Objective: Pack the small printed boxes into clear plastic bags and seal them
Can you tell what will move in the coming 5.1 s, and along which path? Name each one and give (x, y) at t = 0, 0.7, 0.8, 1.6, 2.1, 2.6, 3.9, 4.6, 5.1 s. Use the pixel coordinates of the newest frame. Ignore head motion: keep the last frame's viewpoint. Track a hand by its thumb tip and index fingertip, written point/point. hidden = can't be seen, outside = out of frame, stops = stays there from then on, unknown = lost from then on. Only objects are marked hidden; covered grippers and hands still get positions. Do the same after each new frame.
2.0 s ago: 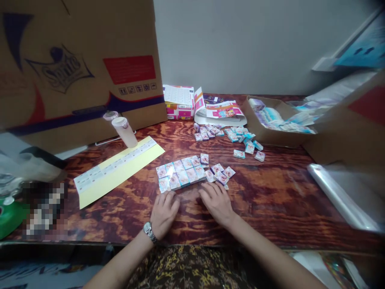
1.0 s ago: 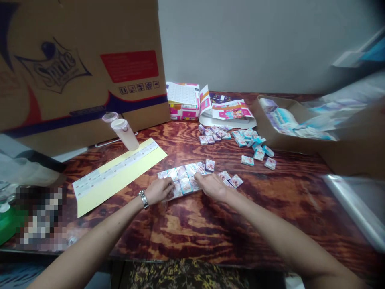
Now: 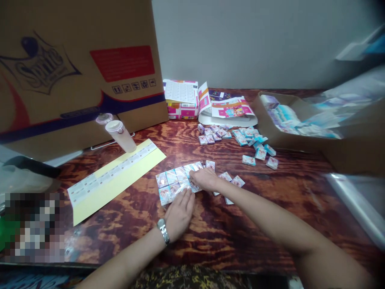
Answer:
left hand: (190, 209)/(196, 197) (188, 202)/(197, 189) (188, 202)/(197, 189) (190, 200)/(197, 188) (192, 202)/(196, 189) (170, 215)/(166, 204) (158, 200)/(155, 195) (155, 203)/(152, 197) (156, 204)/(157, 203)
right hand: (193, 178)/(193, 176) (211, 196)/(211, 190) (214, 189)/(210, 187) (212, 173)/(212, 172) (202, 181)/(200, 169) (182, 184)/(179, 183) (176, 192)/(174, 186) stops

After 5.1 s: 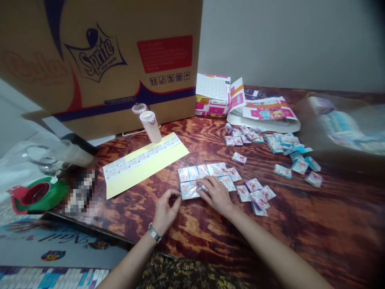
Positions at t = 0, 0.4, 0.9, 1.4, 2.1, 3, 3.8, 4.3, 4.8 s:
left hand: (181, 197)/(181, 196) (179, 205)/(186, 200) (184, 205)/(184, 201) (186, 202)/(185, 200) (176, 192)/(175, 195) (179, 186)/(175, 191) (180, 185)/(178, 191) (170, 186)/(169, 185) (193, 202)/(181, 185)

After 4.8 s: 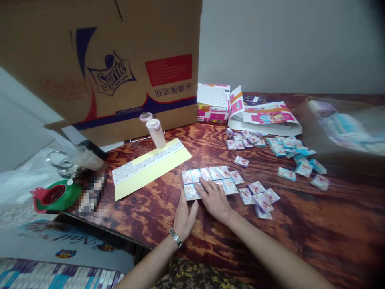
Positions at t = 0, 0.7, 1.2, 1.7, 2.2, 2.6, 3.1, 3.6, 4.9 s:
small white label sticker: hidden hidden hidden (136, 166) (136, 166) (136, 166) (134, 167) (131, 167) (201, 161)
left hand: (196, 203)/(184, 187) (186, 206)/(185, 193) (132, 179)/(126, 171) (132, 179)/(126, 171) unknown
right hand: (203, 194)/(195, 184) (213, 194)/(208, 182) (136, 165)/(134, 160) (131, 165)/(132, 162) (132, 164)/(132, 163) (131, 162)/(132, 161) (130, 163)/(130, 163) (127, 164)/(127, 164) (200, 158)/(201, 153)

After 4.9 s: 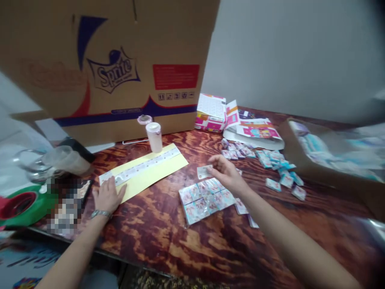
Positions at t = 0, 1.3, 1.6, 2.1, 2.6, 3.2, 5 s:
clear bag filled with small printed boxes: (206, 198) (209, 197) (208, 196) (208, 196) (210, 197) (176, 240) hidden
small white label sticker: (205, 172) (209, 196) (209, 197) (209, 196) (208, 195) (176, 240) hidden
left hand: (122, 186)/(112, 177) (208, 214)/(210, 199) (208, 214)/(209, 199) (207, 216)/(207, 200) (205, 204)/(203, 187) (176, 240)/(170, 226) unknown
right hand: (205, 169)/(206, 163) (211, 192)/(209, 187) (211, 193)/(207, 185) (207, 220)/(202, 197) (222, 208)/(222, 187) (199, 233)/(192, 221) outside

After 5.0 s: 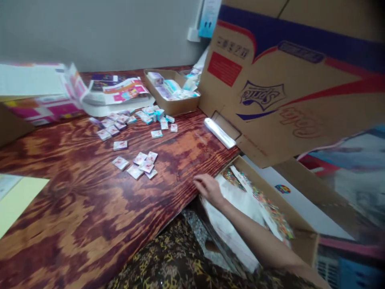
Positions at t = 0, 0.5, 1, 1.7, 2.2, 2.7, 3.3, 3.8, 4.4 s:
empty clear plastic bag: hidden (230, 210) (228, 209) (232, 207) (231, 208) (264, 210) (156, 188) (104, 213) (98, 213)
right hand: (195, 186)/(194, 182) (218, 200)/(219, 194) (223, 198)/(221, 199) (228, 197)/(226, 197) (231, 195)/(227, 197) (286, 181)/(278, 183) (128, 194)/(128, 194) (111, 220)/(103, 206) (108, 219)/(100, 205)

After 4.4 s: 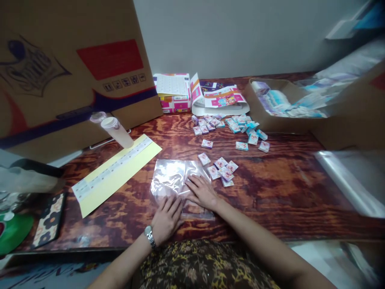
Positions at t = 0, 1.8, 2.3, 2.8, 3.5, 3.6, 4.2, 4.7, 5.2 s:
empty clear plastic bag: (182, 187) hidden hidden hidden (171, 187) (171, 187) (171, 195) (173, 199) (175, 199)
bunch of small purple printed boxes: (206, 124) (226, 148) (231, 150) (231, 150) (232, 161) stops
bunch of small blue printed boxes: (245, 128) (245, 128) (240, 122) (253, 145) (259, 152) stops
small purple printed box: (227, 181) (227, 181) (227, 181) (227, 181) (227, 181) (232, 189) (235, 185) (238, 187) (233, 192)
right hand: (187, 197)/(185, 182) (226, 149)/(216, 136) (223, 120)/(224, 113) (227, 147)/(222, 136) (223, 173)/(219, 159) (225, 182)/(221, 169) (227, 191)/(226, 181) (242, 192)/(234, 178) (233, 201)/(229, 181)

